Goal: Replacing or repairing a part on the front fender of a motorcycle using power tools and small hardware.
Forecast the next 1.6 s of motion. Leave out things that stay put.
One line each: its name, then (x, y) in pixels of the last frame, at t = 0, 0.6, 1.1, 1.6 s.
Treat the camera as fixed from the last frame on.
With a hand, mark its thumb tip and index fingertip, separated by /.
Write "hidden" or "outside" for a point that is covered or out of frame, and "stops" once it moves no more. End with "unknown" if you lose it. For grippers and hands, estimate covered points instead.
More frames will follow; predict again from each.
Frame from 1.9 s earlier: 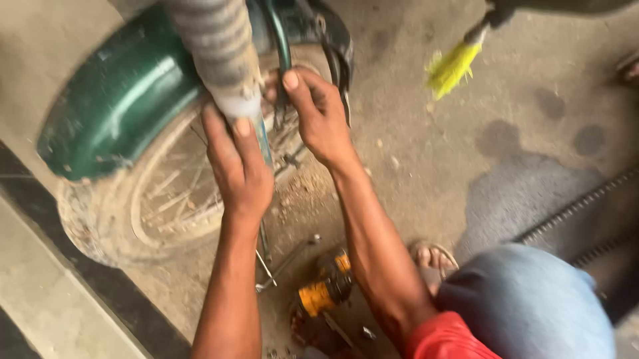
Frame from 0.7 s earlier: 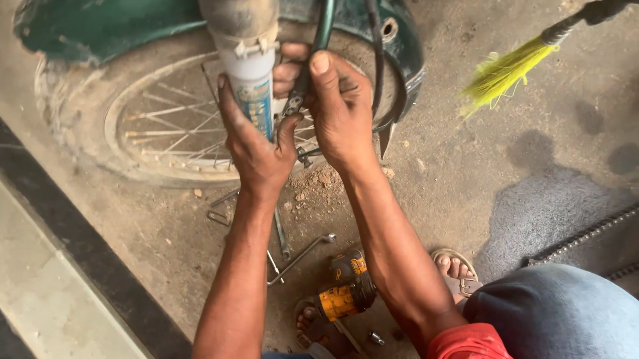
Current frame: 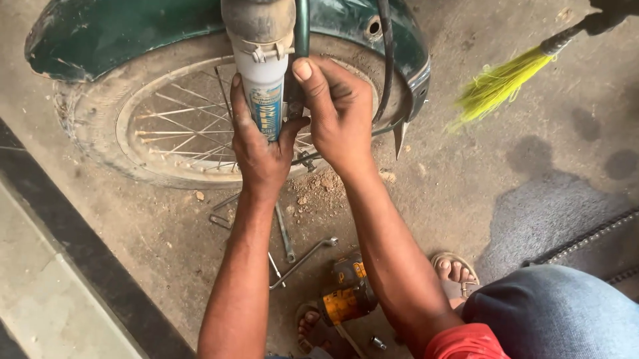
green front fender with stay: (315, 14) (318, 20) (324, 17) (325, 27)
right hand: (301, 67)/(287, 67) (309, 70)/(290, 78) (313, 70)/(291, 78) (304, 65)/(285, 85)

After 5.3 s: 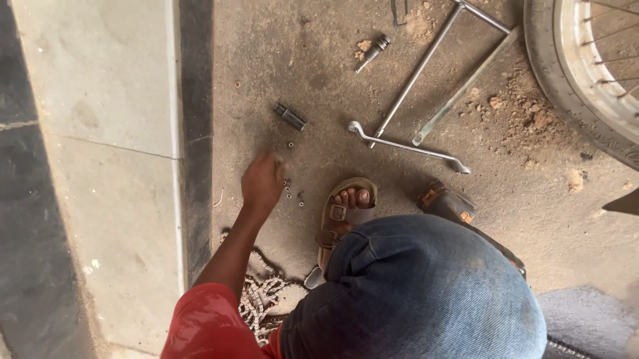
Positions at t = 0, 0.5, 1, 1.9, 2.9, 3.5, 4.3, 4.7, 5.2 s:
small metal bolt: hidden (284, 147) (288, 138) (295, 123) outside outside outside hidden hidden
left hand: (285, 165)/(281, 165) (290, 149)/(282, 145) (286, 135)/(280, 131) (298, 124)/(292, 118) outside outside unknown

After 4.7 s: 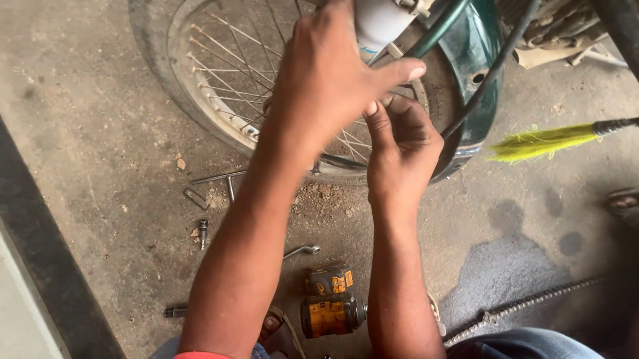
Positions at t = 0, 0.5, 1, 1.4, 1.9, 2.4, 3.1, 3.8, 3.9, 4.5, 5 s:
green front fender with stay: (471, 45) (458, 51) (458, 56) (461, 59) (449, 57) (460, 60) (455, 27) stops
left hand: (415, 70)/(366, 0) (329, 91)/(346, 93) (343, 112)/(359, 97) (331, 114)/(351, 97) (363, 129)/(369, 108) (353, 120)/(374, 104) (369, 59)/(323, 8) (372, 75)/(365, 24) (371, 76)/(365, 24) (374, 75)/(373, 17) (375, 78)/(374, 22)
right hand: (370, 105)/(374, 98) (349, 114)/(360, 106) (358, 120)/(365, 109) (357, 119)/(362, 117) (358, 123)/(363, 128) (357, 113)/(366, 105) (357, 127)/(368, 101) (353, 126)/(353, 106) (353, 124)/(352, 106) (358, 114)/(357, 98) (378, 73)/(377, 64)

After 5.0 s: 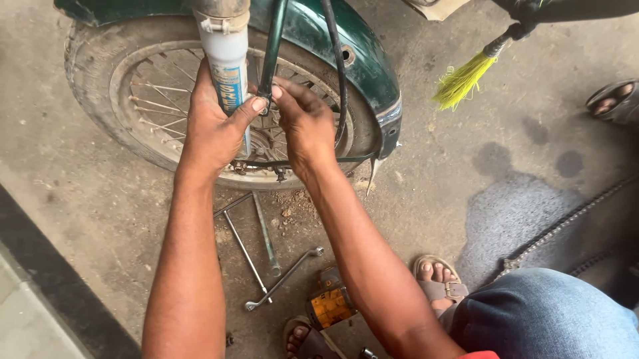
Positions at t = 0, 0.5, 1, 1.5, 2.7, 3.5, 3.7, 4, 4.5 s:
small metal bolt: hidden hidden hidden hidden (311, 70) (300, 78) (300, 76) (302, 73) (316, 79)
left hand: (266, 102)/(239, 56) (266, 98)/(237, 50) (265, 97)/(237, 52) (264, 98)/(239, 53) (280, 93)/(254, 64) (276, 94)/(249, 66) (277, 92)/(249, 62) (278, 92)/(246, 55) (279, 90)/(244, 53)
right hand: (277, 93)/(276, 83) (269, 95)/(264, 90) (270, 96)/(266, 84) (278, 102)/(270, 88) (289, 81)/(274, 70) (277, 84)/(256, 84) (277, 85)/(258, 83) (281, 82)/(263, 83) (286, 75)/(279, 90)

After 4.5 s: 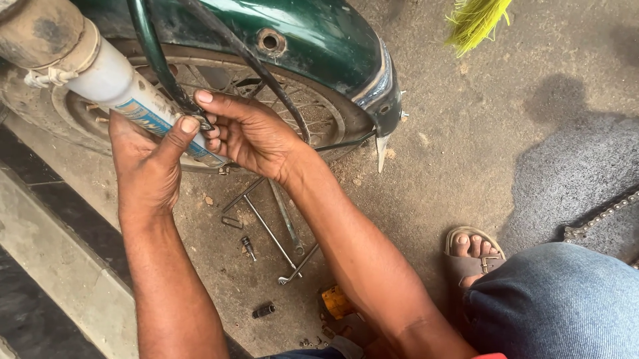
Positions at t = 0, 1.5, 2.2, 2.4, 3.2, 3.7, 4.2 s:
left hand: (192, 120)/(151, 82) (202, 118)/(159, 78) (195, 132)/(153, 92) (204, 130)/(148, 91) (199, 127)/(128, 101) (191, 134)/(136, 108) (187, 135)/(134, 114)
right hand: (205, 96)/(207, 110) (245, 78)/(222, 102) (207, 112)/(200, 122) (205, 115)/(196, 125) (173, 124)/(164, 126) (176, 127)/(166, 130) (183, 122)/(173, 128)

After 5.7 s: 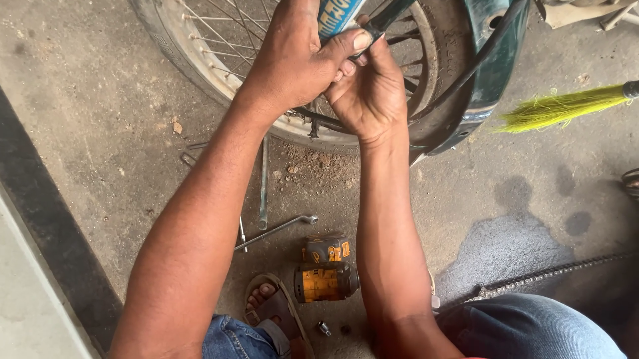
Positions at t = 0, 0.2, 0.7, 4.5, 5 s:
orange cordless impact wrench: (326, 281) (326, 281) (326, 281) (326, 281) (326, 265)
right hand: (379, 36)/(363, 23) (375, 25)/(353, 19) (376, 24)/(354, 19) (466, 226)/(463, 217) (368, 275)/(355, 244)

